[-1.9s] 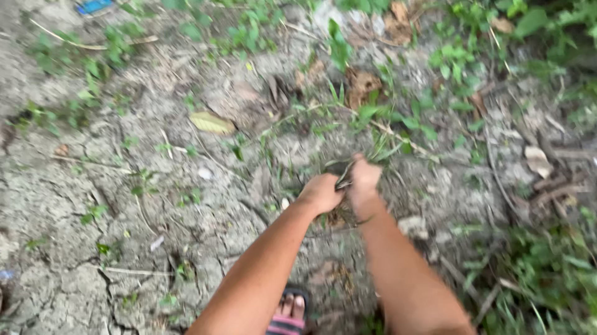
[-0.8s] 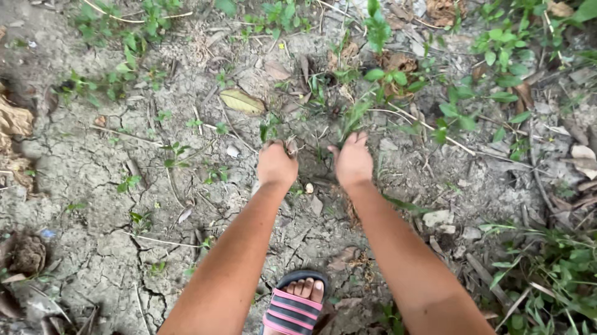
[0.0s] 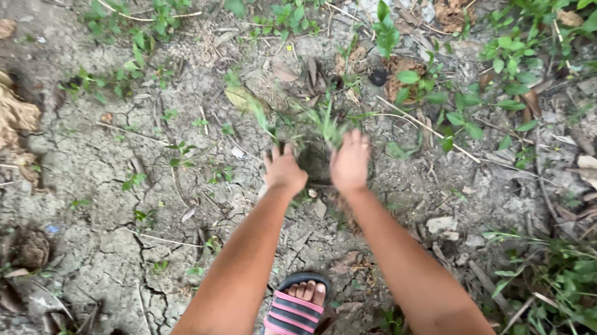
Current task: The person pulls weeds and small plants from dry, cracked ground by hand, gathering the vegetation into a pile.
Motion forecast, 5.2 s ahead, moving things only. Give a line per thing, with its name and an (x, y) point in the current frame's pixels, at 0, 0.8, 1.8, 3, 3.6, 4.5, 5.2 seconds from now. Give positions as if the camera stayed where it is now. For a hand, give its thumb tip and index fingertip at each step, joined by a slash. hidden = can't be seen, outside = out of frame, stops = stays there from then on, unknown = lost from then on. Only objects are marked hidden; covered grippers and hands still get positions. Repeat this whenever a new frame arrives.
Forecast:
bunch of grass weeds: (322, 126) (325, 177) (443, 196) hidden hidden hidden hidden
crumpled brown leaf with green sprigs: (406, 79) (406, 79) (406, 79) (406, 79) (406, 79) (348, 95) (337, 103)
left hand: (298, 174)/(288, 146) (324, 190)/(322, 182) (438, 235)/(443, 220) (430, 157)/(434, 152) (293, 116)/(270, 75) (282, 120)/(264, 83) (282, 121)/(264, 85)
right hand: (336, 151)/(345, 137) (347, 200)/(356, 196) (446, 226)/(455, 214) (411, 202)/(446, 172) (416, 144)/(426, 149) (333, 119)/(332, 120) (338, 138)/(343, 116)

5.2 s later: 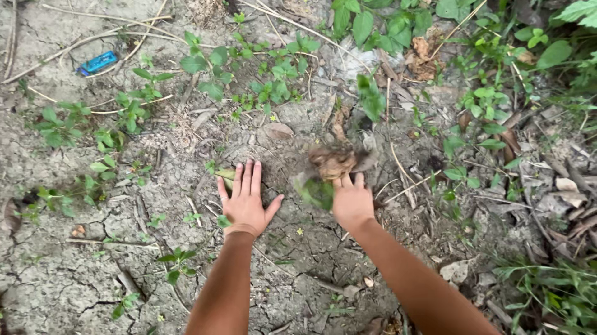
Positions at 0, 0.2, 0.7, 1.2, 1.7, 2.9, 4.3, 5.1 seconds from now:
crumpled brown leaf with green sprigs: (331, 163) (345, 147) (350, 187) (332, 123) (366, 78) (456, 84) (531, 62) (566, 37)
plant with large lobed leaves: (578, 14) (578, 14) (578, 14) (578, 14) (578, 14) (578, 14) (578, 14) outside
left hand: (281, 194)/(255, 161) (281, 195)/(256, 161) (282, 193)/(256, 159) (307, 157)/(304, 112) (309, 155)/(313, 120) (388, 139)/(387, 110) (382, 129)/(378, 113) (382, 129)/(379, 112)
right hand: (338, 197)/(339, 173) (330, 180)/(346, 168) (331, 213)/(345, 215) (357, 148)/(348, 135) (363, 111)/(363, 113) (451, 127)/(453, 125) (526, 100)/(537, 101) (550, 75)/(550, 78)

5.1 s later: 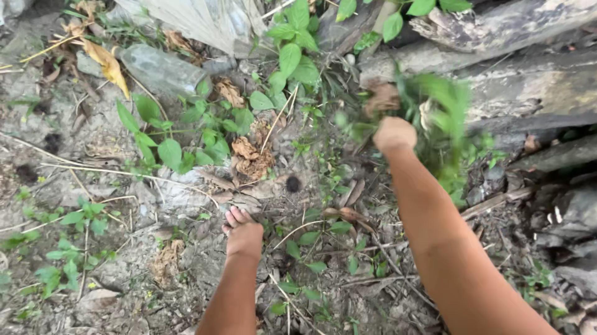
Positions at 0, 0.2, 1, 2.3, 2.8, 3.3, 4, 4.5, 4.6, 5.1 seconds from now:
crumpled brown leaf with green sprigs: (380, 100) (390, 104) (334, 171) (438, 137) (453, 135) (363, 184) (307, 237) (422, 267) (473, 279) outside
plant with large lobed leaves: (443, 116) (451, 163) (409, 204) (432, 219) (421, 214) (442, 255) (415, 272) outside outside outside
left hand: (249, 231)/(242, 213) (249, 230)/(242, 210) (287, 228)/(283, 202) (355, 236)/(344, 199) (363, 230)/(359, 206) (345, 270)/(334, 250) (285, 301)/(273, 261) (389, 321)/(364, 264) outside/(402, 284) outside
right hand: (384, 135)/(387, 136) (379, 141)/(387, 140) (346, 209)/(340, 197) (448, 167)/(464, 147) (438, 169)/(445, 167) (379, 216)/(395, 200) (340, 298)/(331, 238) (457, 317)/(458, 301) outside outside

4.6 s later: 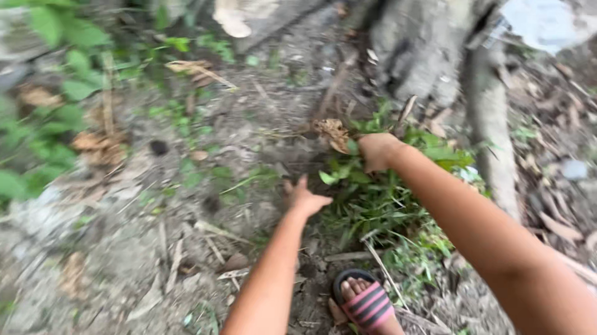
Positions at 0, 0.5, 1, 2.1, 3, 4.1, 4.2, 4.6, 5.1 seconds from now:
crumpled brown leaf with green sprigs: (333, 135) (431, 131) (379, 121) hidden hidden hidden hidden hidden hidden
plant with large lobed leaves: (434, 156) (462, 190) (429, 163) (410, 91) stops
pile of pulled green weeds: (392, 200) (392, 200) (384, 177) (321, 115) stops
left hand: (331, 200)/(301, 174) (397, 169)/(368, 168) (393, 187)/(349, 199) (274, 166)/(249, 155) (179, 189)/(186, 184) (185, 270)/(148, 267) (188, 279)/(148, 283) (190, 281)/(158, 280) (174, 237)/(139, 231)
right hand: (370, 171)/(371, 161) (525, 169)/(537, 186) (444, 184)/(445, 199) (315, 135)/(314, 103) (189, 139)/(202, 140) (181, 218)/(155, 206) (171, 210)/(142, 203) (178, 196)/(177, 191) (172, 155)/(159, 151)

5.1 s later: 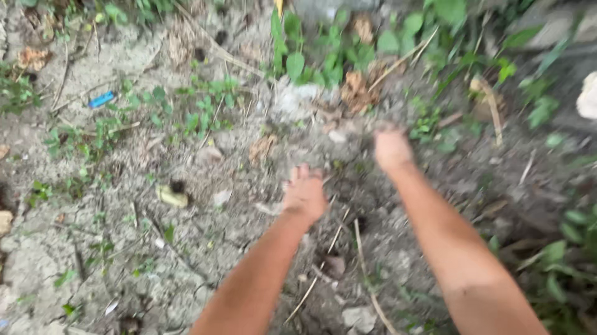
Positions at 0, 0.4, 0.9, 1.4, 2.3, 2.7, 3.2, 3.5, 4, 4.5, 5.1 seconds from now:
weed with broad oval leaves: (317, 56) (317, 56) (317, 56) (319, 65) (470, 136) outside (581, 223) stops
crumpled dirty plastic bag: (297, 100) (297, 100) (297, 100) (297, 100) (297, 100) (297, 100) (297, 100) (297, 100) (297, 100) (297, 100) (306, 92)
curled orange-brown dry leaf: (358, 91) (358, 91) (358, 91) (358, 91) (358, 91) (358, 91) (358, 91) (358, 91) (316, 90) (386, 128) hidden
thin pale stalk: hidden hidden hidden hidden hidden hidden hidden hidden (248, 74) (318, 104) (286, 76)
left hand: (326, 198)/(315, 169) (235, 67)/(236, 38) (278, 88)/(275, 54) (318, 64)/(316, 37) (426, 112)/(445, 73) (498, 219)/(553, 196) (346, 103)/(360, 76) (289, 91)/(300, 62) (280, 77)/(276, 63) (292, 88)/(285, 71) (287, 97)/(297, 56)
right hand: (382, 144)/(377, 132) (361, 100)/(367, 87) (368, 86)/(367, 77) (367, 63)/(364, 48) (501, 158)/(512, 160) outside (396, 148)/(414, 126) (332, 101)/(361, 76) (272, 106)/(291, 88) (351, 123)/(358, 127) (323, 102)/(327, 97)

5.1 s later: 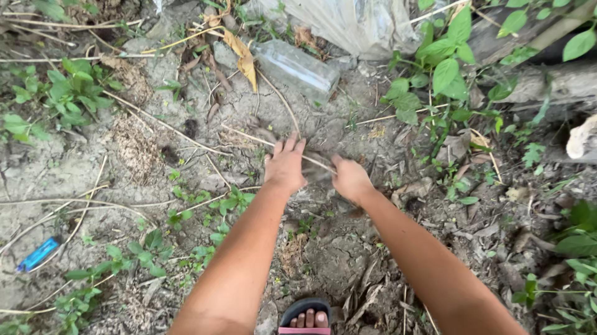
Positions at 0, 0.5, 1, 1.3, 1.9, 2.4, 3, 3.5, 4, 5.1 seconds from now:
crumpled dirty plastic bag: (319, 172) (334, 150) (276, 145) (285, 117) (317, 137) (364, 164) outside outside outside hidden
curled orange-brown dry leaf: hidden hidden hidden hidden (390, 142) (512, 216) outside outside hidden hidden
thin pale stalk: (278, 149) (306, 104) (260, 106) (265, 70) (296, 98) (333, 128) outside outside outside hidden
left hand: (304, 185)/(301, 138) (321, 183)/(298, 130) (244, 143)/(238, 135) (280, 114)/(282, 103) (291, 156)/(265, 139) (337, 160)/(320, 136) outside (555, 257)/(588, 230) (470, 208)/(474, 168) (142, 309)/(114, 261)
right hand: (333, 173)/(335, 165) (362, 129)/(363, 123) (296, 136)/(308, 119) (277, 153)/(286, 140) (350, 126)/(351, 111) (399, 166)/(400, 163) outside outside (476, 204)/(490, 161) (204, 251)/(211, 224)

